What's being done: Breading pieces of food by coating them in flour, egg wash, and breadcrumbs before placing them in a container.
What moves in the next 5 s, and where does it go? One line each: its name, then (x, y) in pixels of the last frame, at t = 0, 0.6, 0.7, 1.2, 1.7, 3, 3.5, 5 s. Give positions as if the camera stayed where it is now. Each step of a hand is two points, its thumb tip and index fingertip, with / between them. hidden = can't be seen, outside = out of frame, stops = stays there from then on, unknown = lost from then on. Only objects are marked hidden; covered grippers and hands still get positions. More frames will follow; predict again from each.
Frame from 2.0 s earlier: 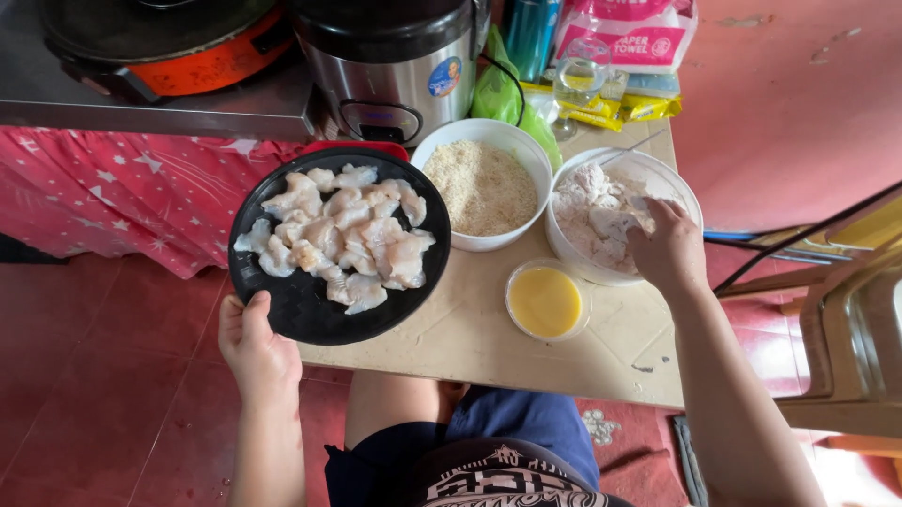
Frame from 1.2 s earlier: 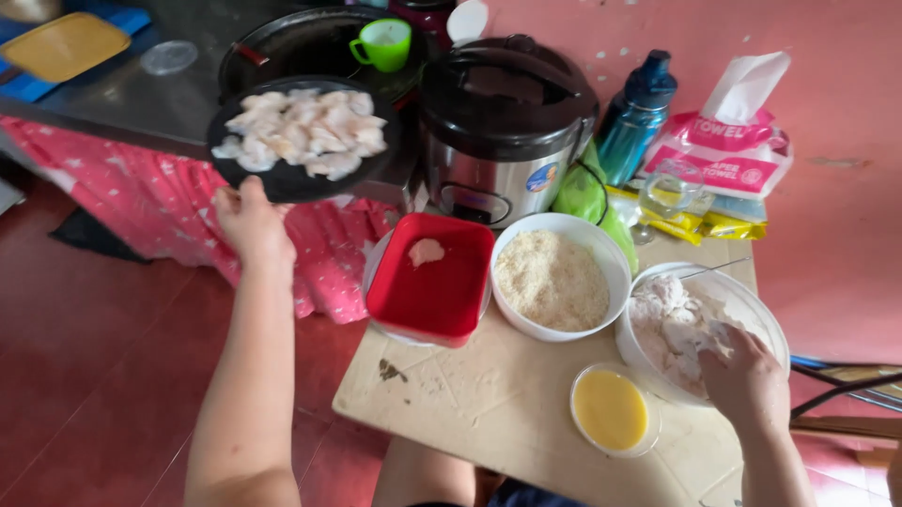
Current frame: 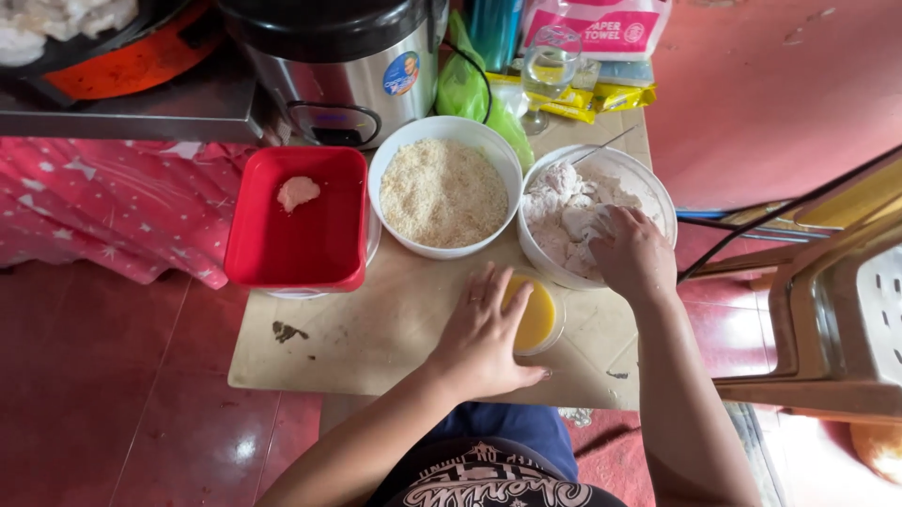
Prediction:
small clear cup of egg wash: (528, 314) (477, 323) (459, 325) (429, 333) stops
white bowl of flour and chicken: (596, 215) (598, 226) (600, 234) (595, 299) (590, 310) stops
white bowl of breadcrumbs: (444, 186) (444, 186) (444, 186) (444, 186) (449, 194) (460, 212) stops
small floured chicken piece: hidden hidden hidden hidden hidden hidden (589, 322) (584, 303)
left hand: (541, 377)/(529, 287) (488, 362)/(475, 283) (473, 364)/(457, 286) (464, 329)/(429, 275) (467, 272)/(479, 258) (565, 304)/(567, 301) (584, 331)/(585, 306) (575, 314)/(574, 310)
right hand: (600, 242)/(609, 210) (589, 262)/(606, 224) (589, 269)/(606, 232) (582, 342)/(598, 299) (589, 340)/(603, 294) (601, 340)/(600, 298) (624, 326)/(621, 285) (609, 305)/(619, 279)

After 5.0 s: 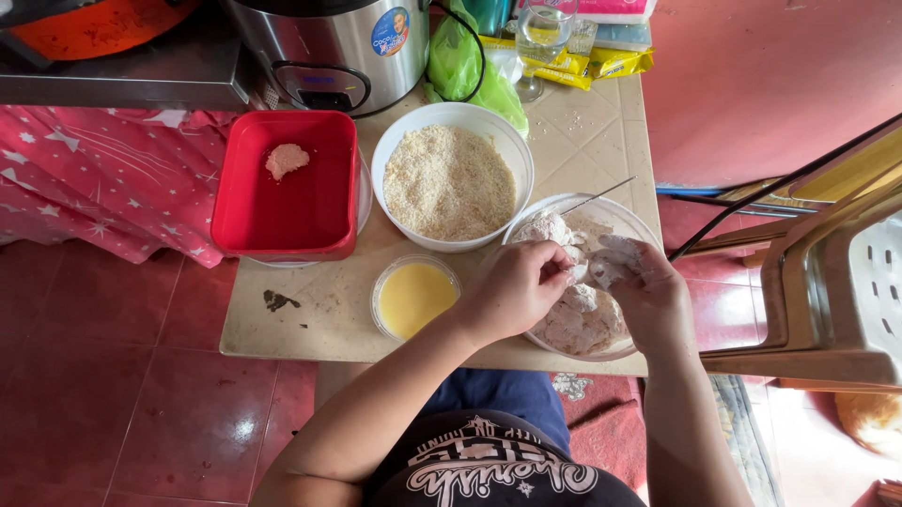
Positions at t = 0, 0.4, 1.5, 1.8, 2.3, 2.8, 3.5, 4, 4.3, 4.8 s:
small floured chicken piece: (578, 268) (570, 263) (397, 269) (434, 191) hidden hidden hidden hidden hidden hidden
left hand: (568, 276)/(567, 272) (560, 277)/(559, 273) (395, 260)/(403, 256) (439, 190)/(428, 189) (419, 162)/(417, 163) (433, 155)/(433, 161) (434, 162)/(429, 155) (434, 161)/(438, 165) (439, 162)/(443, 169) (565, 188)/(553, 225)
right hand: (603, 270)/(613, 245) (599, 269)/(604, 238) (607, 270)/(608, 240) (613, 266)/(619, 239) (611, 269)/(617, 244) (610, 266)/(613, 240) (607, 270)/(613, 242) (606, 271)/(613, 243) (605, 266)/(606, 244) (543, 269)/(580, 184)

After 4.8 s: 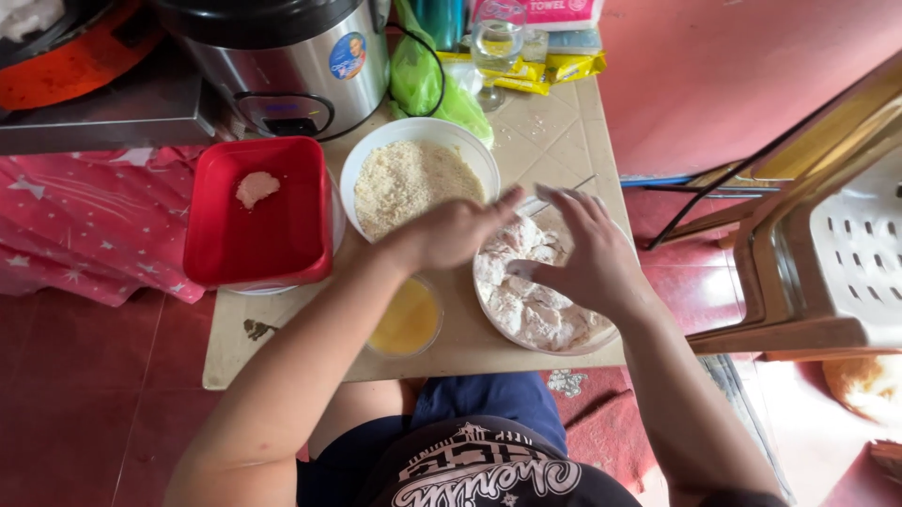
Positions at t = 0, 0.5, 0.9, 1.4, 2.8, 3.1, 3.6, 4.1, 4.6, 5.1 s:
small floured chicken piece: hidden hidden hidden hidden hidden hidden hidden (390, 311) (399, 294) (395, 299)
left hand: (524, 193)/(521, 228) (598, 265)/(546, 303) (491, 194)/(501, 217) (392, 205)/(410, 187) (393, 311)/(394, 291) (390, 328)/(383, 311) (382, 321)/(380, 318) (388, 316)/(380, 319) (395, 296)/(382, 298) (389, 302)/(381, 301)
right hand: (516, 272)/(541, 187) (540, 283)/(535, 255) (560, 213)/(551, 206) (539, 237)/(530, 208) (581, 287)/(584, 253) (582, 285)/(585, 254) (580, 294)/(582, 259) (580, 294)/(579, 260) (566, 309)/(567, 269) (550, 299)/(556, 267)

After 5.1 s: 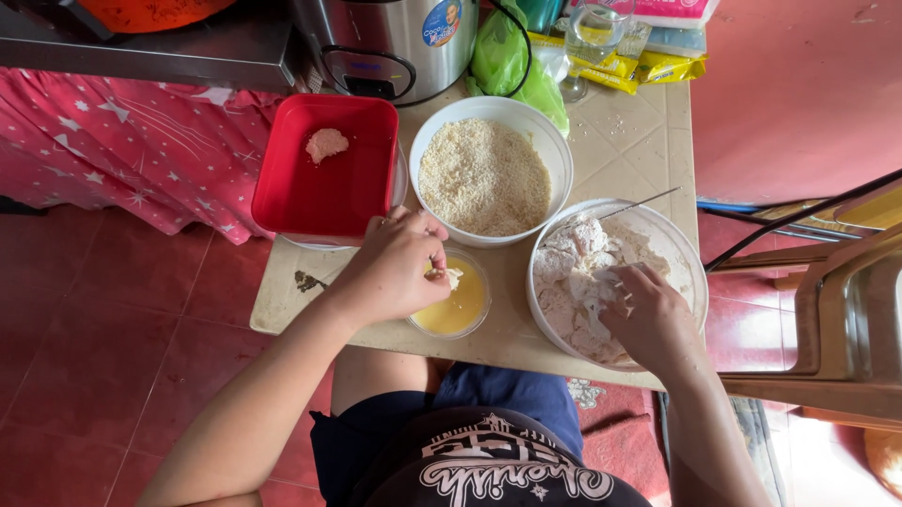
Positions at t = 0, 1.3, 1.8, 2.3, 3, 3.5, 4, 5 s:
small floured chicken piece: (451, 277) (464, 140) stops
small floured chicken piece: hidden hidden hidden hidden hidden (610, 278) (622, 268) (428, 290)
left hand: (443, 279)/(435, 278) (375, 230)/(375, 204) (378, 272)/(379, 257) (377, 273)/(378, 261) (377, 275)/(378, 262) (377, 275)/(379, 264) (371, 277)/(375, 265) (380, 277)/(378, 267)
right hand: (601, 307)/(613, 276) (636, 298)/(635, 267) (638, 286)/(630, 267) (639, 300)/(624, 290) (613, 283)/(616, 248) (630, 288)/(636, 264) (649, 284)/(641, 263) (515, 277)/(499, 248)

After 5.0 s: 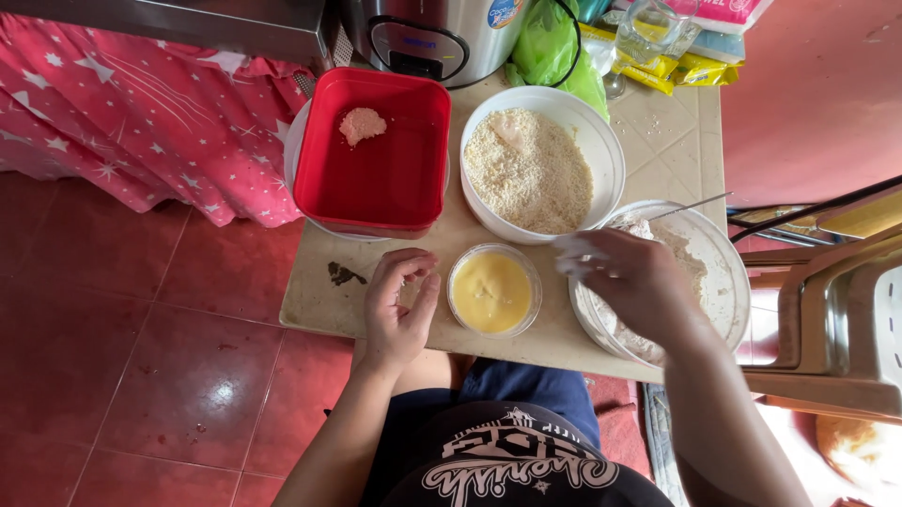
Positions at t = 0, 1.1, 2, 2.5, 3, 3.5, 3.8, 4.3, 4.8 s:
small floured chicken piece: (489, 289) (504, 287) (491, 293) (507, 285) (512, 284) (511, 283) (510, 292) (533, 158) (500, 153)
left hand: (436, 273)/(435, 262) (493, 286)/(478, 289) (484, 297)/(471, 295) (493, 287)/(482, 290) (501, 285)/(486, 291) (498, 285)/(485, 291) (499, 290)/(487, 298) (513, 168)/(501, 176) (492, 135)/(495, 133)
right hand: (574, 277)/(558, 246) (675, 315)/(668, 282) (669, 315)/(662, 285) (668, 314)/(663, 283) (668, 309)/(667, 287) (666, 309)/(667, 288) (668, 308)/(667, 287) (669, 313)/(662, 283) (670, 318)/(662, 289)

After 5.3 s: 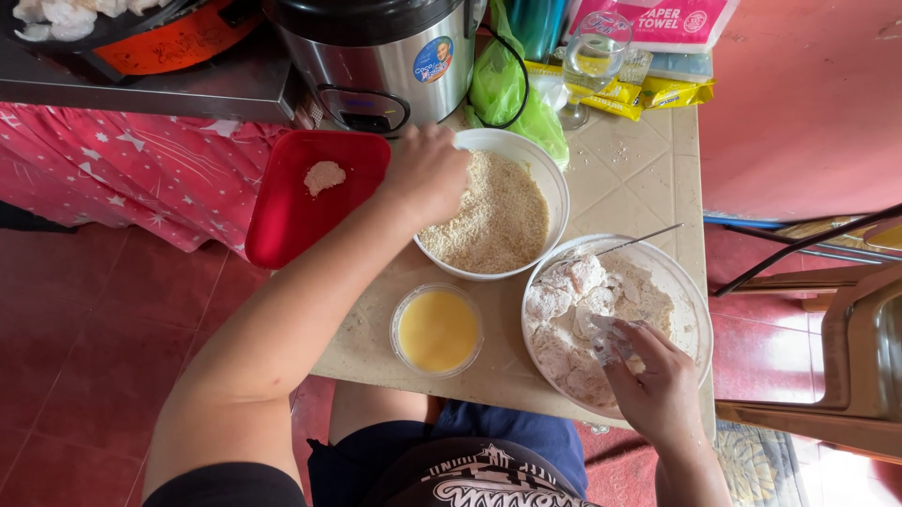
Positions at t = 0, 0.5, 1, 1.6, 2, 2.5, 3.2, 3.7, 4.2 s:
left hand: (459, 183)/(458, 172) (493, 231)/(519, 222) (448, 144)/(456, 154) (469, 199)/(473, 209) (449, 254)/(445, 241) (462, 182)/(472, 193) (459, 184)/(469, 174) (480, 204)/(505, 187) (456, 234)/(459, 240)
right hand: (618, 358)/(610, 328) (623, 359)/(611, 326) (624, 358)/(611, 327) (621, 358)/(610, 327) (622, 357)/(609, 326) (623, 356)/(612, 325) (623, 357)/(610, 326) (628, 350)/(612, 318) (522, 220)/(520, 189)

